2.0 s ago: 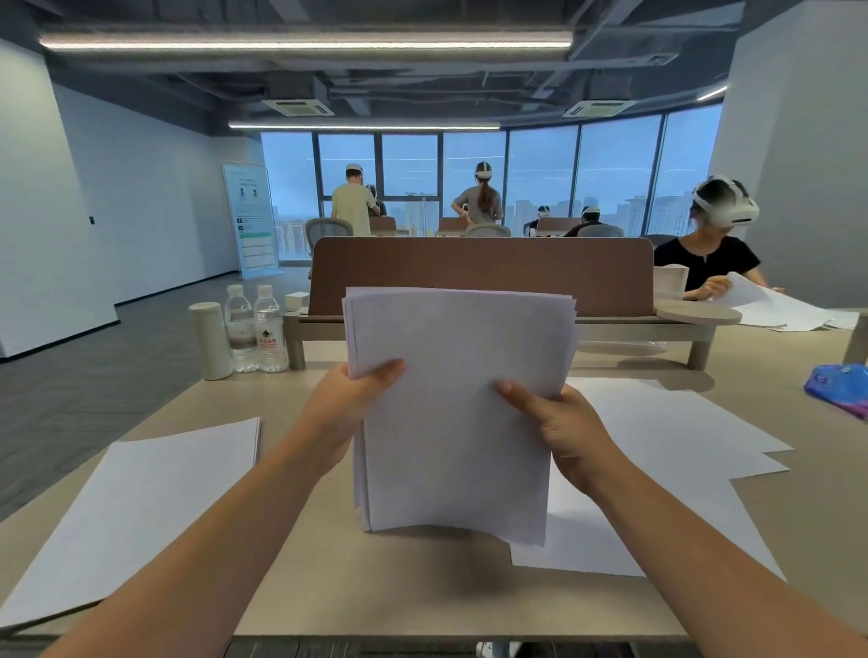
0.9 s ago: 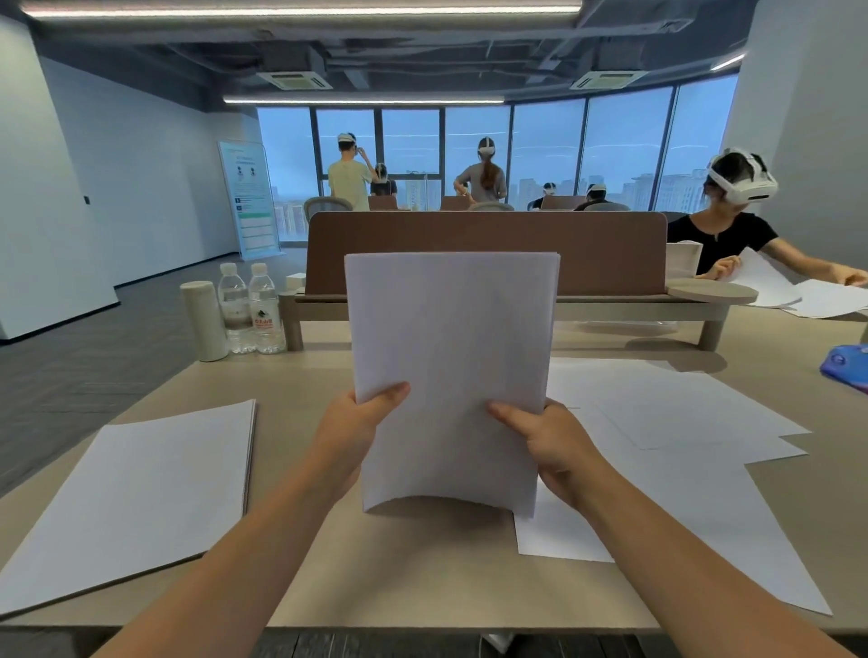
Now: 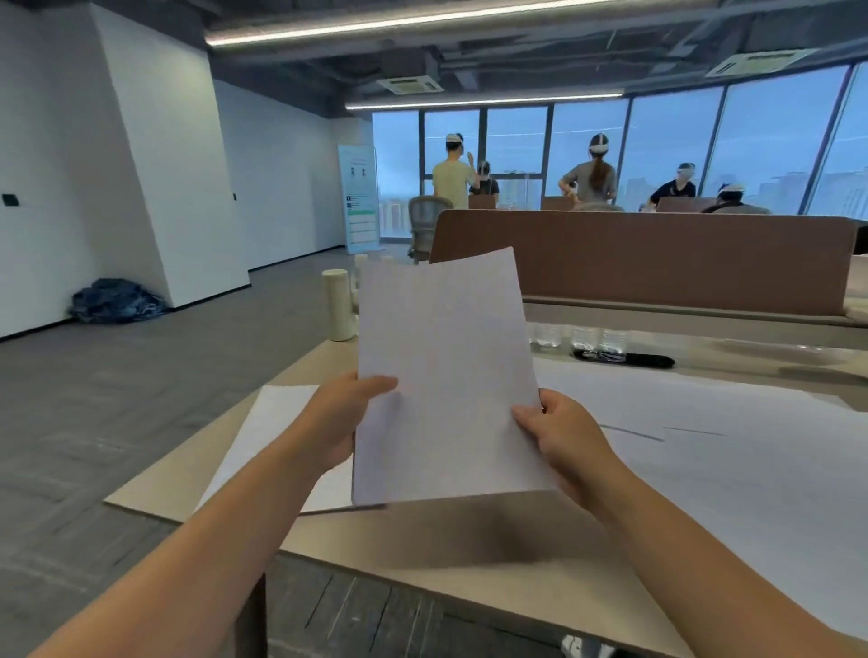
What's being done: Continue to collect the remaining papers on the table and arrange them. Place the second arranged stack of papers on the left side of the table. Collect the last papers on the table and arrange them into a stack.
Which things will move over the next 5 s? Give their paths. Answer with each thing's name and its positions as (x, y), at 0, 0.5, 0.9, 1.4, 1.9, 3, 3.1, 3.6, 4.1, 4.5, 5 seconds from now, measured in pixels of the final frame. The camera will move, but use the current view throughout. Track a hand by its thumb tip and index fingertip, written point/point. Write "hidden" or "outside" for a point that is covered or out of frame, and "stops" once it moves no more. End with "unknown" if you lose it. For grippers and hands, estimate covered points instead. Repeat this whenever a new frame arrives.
stack of white paper: (448, 383) (322, 422) (314, 446) (312, 448) (331, 438) stops
bunch of loose white sheets: (719, 461) (719, 461) (719, 461) (719, 461) (719, 461) (771, 473) (762, 475) (745, 485) (743, 481) (727, 479) (730, 481)
left hand: (396, 386)/(403, 374) (241, 444)/(273, 412) (229, 448)/(242, 435) (230, 442)/(234, 427) (298, 402)/(311, 394) (634, 461)/(640, 454) (629, 457)/(639, 458) (625, 462)/(626, 465) (617, 450)/(616, 440) (613, 440)/(628, 447) (603, 452)/(617, 459)
right hand: (518, 406)/(507, 405) (386, 437)/(373, 445) (368, 440)/(364, 451) (367, 446)/(367, 458) (394, 427)/(394, 435) (718, 498)/(731, 486) (710, 499)/(722, 487) (752, 496)/(773, 482) (693, 491)/(706, 479) (697, 485)/(715, 490) (723, 484)/(740, 479)

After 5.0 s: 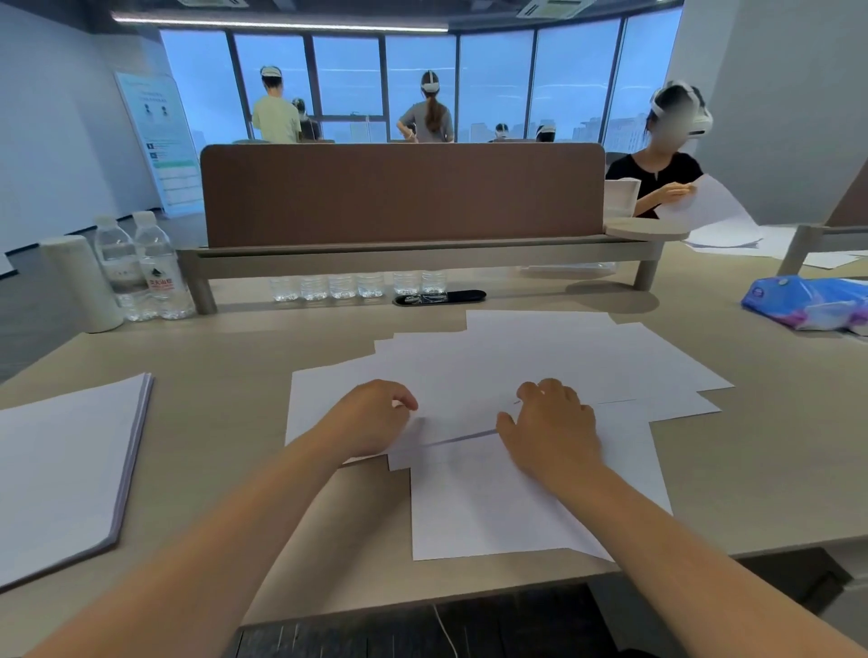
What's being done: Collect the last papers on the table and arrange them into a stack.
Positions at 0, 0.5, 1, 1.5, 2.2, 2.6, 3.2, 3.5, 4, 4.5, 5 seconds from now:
bunch of loose white sheets: (495, 407) (496, 414) (495, 418) (489, 421) (491, 420) (486, 420) (479, 437) (478, 443) (476, 441) (481, 448) (475, 469)
left hand: (399, 402)/(416, 405) (399, 415)/(422, 418) (382, 408)/(381, 393) (359, 417)/(356, 419) (388, 398)/(386, 404) (385, 409)/(384, 402) (380, 400)/(383, 391) (386, 404)/(395, 399) (405, 398)/(405, 391) (393, 413)/(391, 406) (363, 458)/(361, 458)
right hand: (503, 406)/(521, 396) (511, 410)/(530, 400) (500, 417)/(526, 438) (490, 422)/(510, 412) (503, 410)/(521, 404) (516, 403)/(542, 388) (533, 396)/(547, 426) (531, 389)/(559, 435) (525, 389)/(539, 394) (533, 413)/(548, 411) (528, 455)/(558, 474)

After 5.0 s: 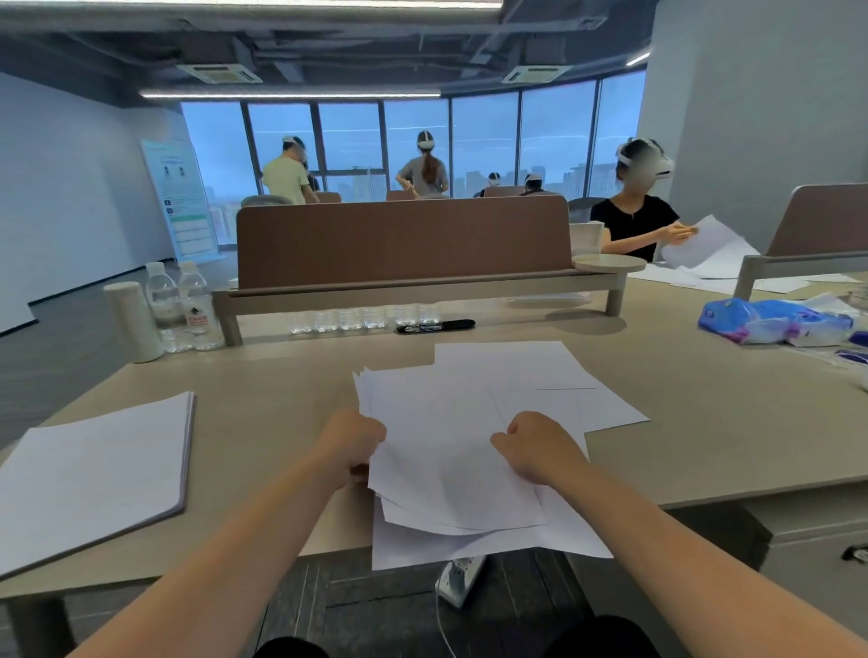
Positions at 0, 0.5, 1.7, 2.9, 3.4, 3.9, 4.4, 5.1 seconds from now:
bunch of loose white sheets: (458, 448) (456, 446) (487, 441) (438, 405) (441, 422) (446, 429) (453, 432) (454, 437)
left hand: (372, 443)/(370, 440) (377, 433)/(383, 424) (416, 422)/(429, 396) (379, 401)/(389, 390) (378, 411)/(384, 413) (379, 415)/(388, 413) (396, 410)/(406, 398) (397, 408)/(407, 392)
right hand: (500, 436)/(521, 445) (504, 429)/(524, 434) (549, 433)/(556, 424) (470, 385)/(506, 404) (482, 402)/(512, 419) (497, 398)/(516, 423) (495, 387)/(508, 405) (488, 398)/(504, 389)

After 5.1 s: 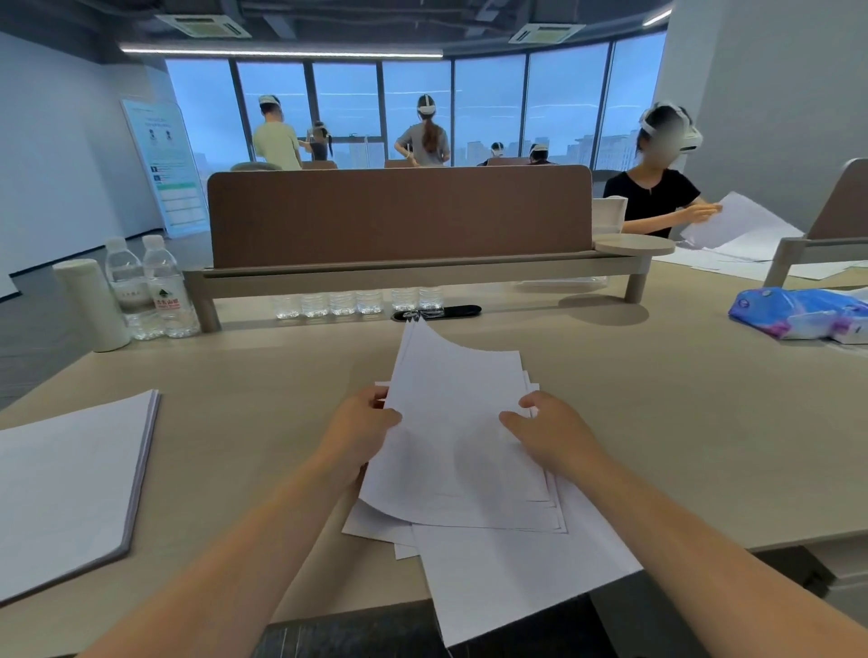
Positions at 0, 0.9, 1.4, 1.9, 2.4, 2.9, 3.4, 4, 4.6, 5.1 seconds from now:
bunch of loose white sheets: (461, 454) (461, 471) (456, 451) (445, 321) (421, 337) (427, 313) (440, 340) (449, 326) (449, 339) (453, 340)
left hand: (394, 420)/(405, 400) (401, 424)/(395, 430) (389, 428)/(391, 411) (361, 315)/(371, 284) (357, 296)/(348, 277) (362, 276)/(361, 285) (379, 315)/(384, 328) (403, 330)/(408, 324) (382, 329)/(392, 331) (415, 355)/(407, 348)
right hand: (502, 409)/(520, 396) (512, 427)/(518, 427) (520, 420)/(527, 419) (506, 331)/(504, 331) (466, 332)/(474, 328) (480, 289)/(490, 297) (485, 342)/(483, 339) (495, 333)/(499, 342) (497, 343)/(502, 350) (489, 366)/(492, 371)

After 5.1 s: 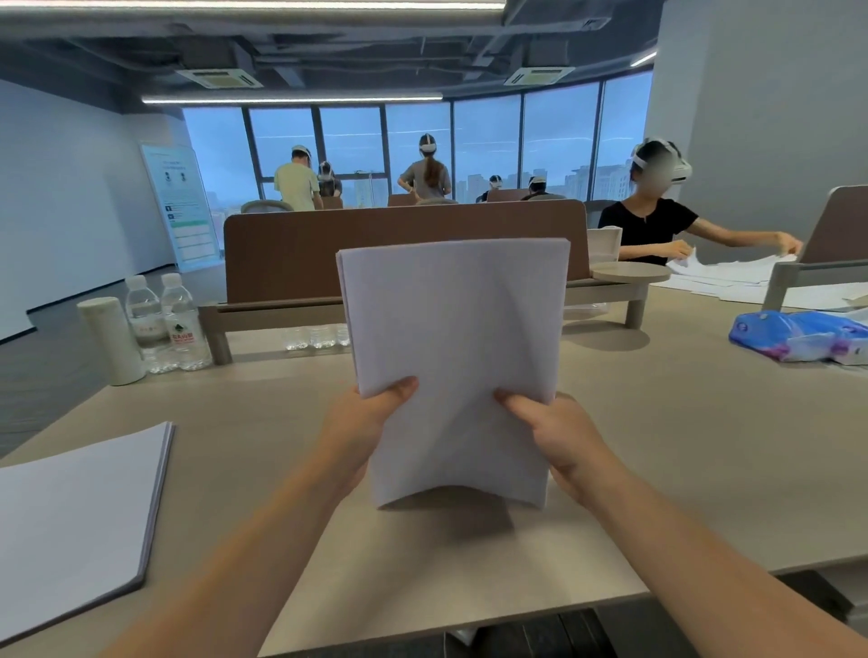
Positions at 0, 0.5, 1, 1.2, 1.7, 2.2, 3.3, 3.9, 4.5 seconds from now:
stack of white paper: hidden hidden hidden hidden (7, 652) (18, 559) (123, 448) (223, 410) (220, 398)
bunch of loose white sheets: (456, 369) (398, 380) (157, 457) (63, 490) (14, 543) (21, 550) (134, 446) (233, 408) (230, 398)
left hand: (420, 384)/(412, 377) (346, 412)/(346, 409) (54, 501)/(72, 491) outside outside outside outside/(37, 440) (147, 367)/(158, 373) (150, 341)/(169, 344)
right hand: (491, 394)/(494, 398) (438, 406)/(441, 408) (246, 459)/(227, 454) (166, 474)/(149, 475) (114, 512)/(114, 509) (139, 514)/(140, 519) (199, 406)/(203, 395) (282, 387)/(294, 385) (276, 349)/(289, 358)

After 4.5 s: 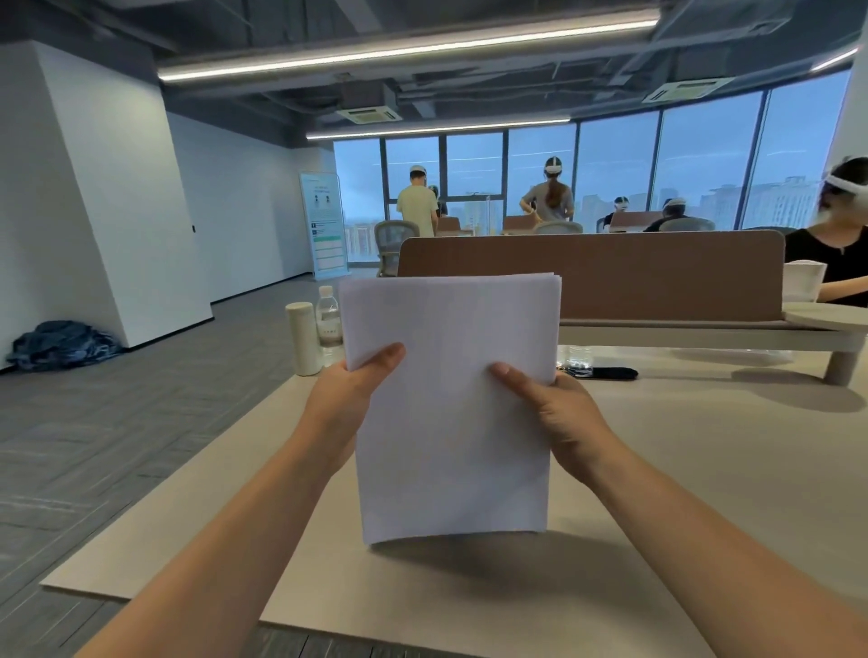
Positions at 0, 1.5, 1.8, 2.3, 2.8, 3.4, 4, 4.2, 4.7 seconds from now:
left hand: (404, 350)/(401, 352) (366, 324)/(334, 247) (369, 319)/(375, 270) (380, 316)/(346, 271) (395, 364)/(400, 361) (411, 377)/(409, 364) (411, 381)/(414, 376) (412, 390)/(415, 388) (410, 400)/(415, 392)
right hand: (497, 368)/(497, 377) (525, 317)/(550, 250) (519, 318)/(520, 266) (509, 326)/(559, 266) (509, 371)/(498, 366) (497, 391)/(493, 397) (494, 387)/(490, 394) (496, 400)/(492, 407) (501, 411)/(492, 413)

